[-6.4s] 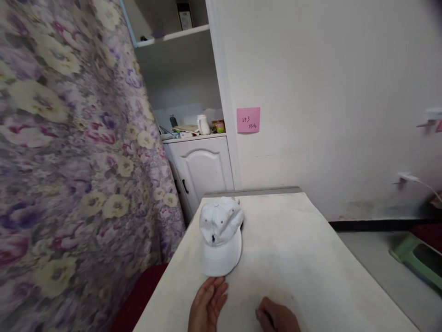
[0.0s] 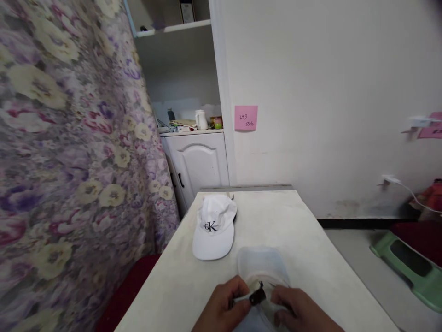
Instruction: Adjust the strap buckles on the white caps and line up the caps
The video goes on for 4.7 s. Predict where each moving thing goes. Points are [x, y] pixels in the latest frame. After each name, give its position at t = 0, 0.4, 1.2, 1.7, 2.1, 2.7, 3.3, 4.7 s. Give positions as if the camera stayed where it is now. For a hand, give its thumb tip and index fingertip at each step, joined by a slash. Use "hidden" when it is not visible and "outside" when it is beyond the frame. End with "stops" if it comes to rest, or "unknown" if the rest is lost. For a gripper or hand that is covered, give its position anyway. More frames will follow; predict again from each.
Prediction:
white cap with small dark logo: [264, 290] [264, 295] [263, 289] [264, 292] [262, 308] [263, 297] stops
left hand: [254, 300]/[246, 308] [257, 304]/[248, 308] [261, 302]/[251, 309] [250, 311]/[251, 314] outside outside outside/[246, 331] outside

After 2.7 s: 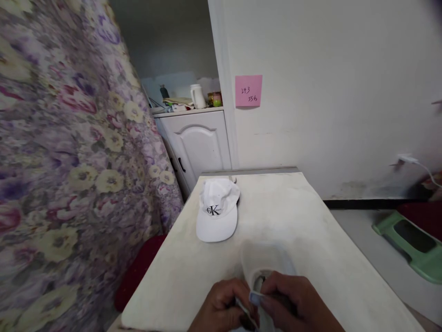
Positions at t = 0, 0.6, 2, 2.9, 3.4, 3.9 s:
left hand: [253, 319]/[252, 318] [254, 322]/[251, 315] [261, 324]/[256, 318] [265, 331]/[262, 320] [267, 319]/[265, 319] [271, 326]/[268, 322]
right hand: [258, 299]/[267, 316] [259, 319]/[257, 324] [264, 323]/[269, 331] [275, 326]/[275, 326] [277, 320]/[277, 318] [279, 318]/[279, 323]

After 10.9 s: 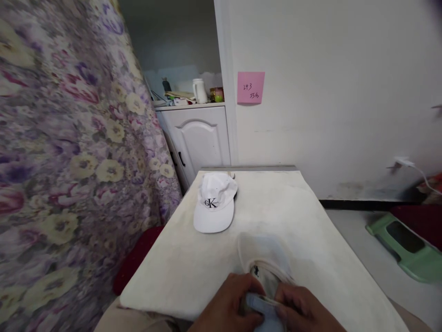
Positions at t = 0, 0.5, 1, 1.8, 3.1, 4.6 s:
left hand: [255, 329]/[263, 302] [264, 331]/[268, 290] [272, 324]/[273, 300] [260, 316]/[269, 298] [276, 318]/[274, 306] [283, 330]/[276, 310]
right hand: [273, 306]/[286, 318] [275, 305]/[277, 306] [285, 305]/[285, 302] [282, 309]/[285, 309] [286, 311]/[291, 311] [291, 316]/[291, 314]

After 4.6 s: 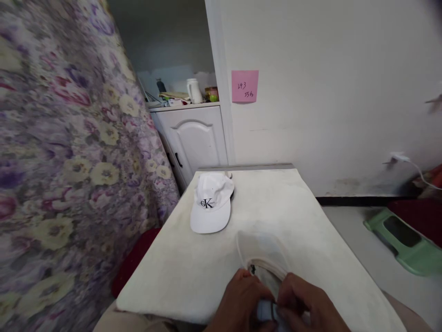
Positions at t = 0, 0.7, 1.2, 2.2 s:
left hand: [277, 329]/[271, 309] [266, 330]/[270, 303] outside/[274, 313] outside/[270, 300]
right hand: [284, 314]/[285, 313] [281, 319]/[283, 306] [280, 316]/[284, 303] [274, 319]/[286, 320]

